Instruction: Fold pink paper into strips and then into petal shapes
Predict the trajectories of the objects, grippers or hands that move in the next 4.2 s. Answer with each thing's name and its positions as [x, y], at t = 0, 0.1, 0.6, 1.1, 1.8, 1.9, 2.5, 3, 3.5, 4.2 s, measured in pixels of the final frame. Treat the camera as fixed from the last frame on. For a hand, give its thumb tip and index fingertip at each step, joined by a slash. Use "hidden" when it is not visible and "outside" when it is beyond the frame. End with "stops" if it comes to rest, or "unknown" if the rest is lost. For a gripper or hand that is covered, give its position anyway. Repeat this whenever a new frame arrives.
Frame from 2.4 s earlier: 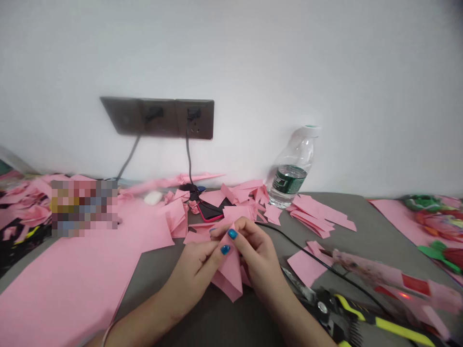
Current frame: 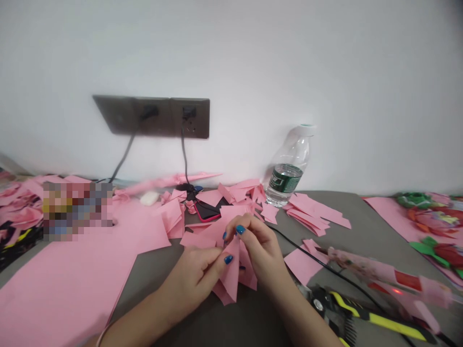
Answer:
folded pink paper piece: [229, 268] [230, 272] [229, 268] [225, 263] [233, 252] [233, 251] [224, 245] [215, 240] [208, 237] [212, 237]
left hand: [229, 254]/[213, 280] [230, 256]/[220, 288] [227, 248]/[223, 278] [223, 245]/[212, 268] [223, 244]/[207, 269] [223, 244]/[206, 268] [218, 236]/[213, 259] [209, 231]/[215, 246] [197, 218]/[188, 240] [205, 224]/[188, 245]
right hand: [236, 225]/[235, 240] [242, 219]/[240, 234] [233, 223]/[235, 235] [223, 230]/[228, 244] [234, 221]/[236, 233] [234, 221]/[236, 233] [221, 231]/[224, 237] [219, 232]/[223, 241] [212, 248]/[221, 273] [210, 244]/[236, 263]

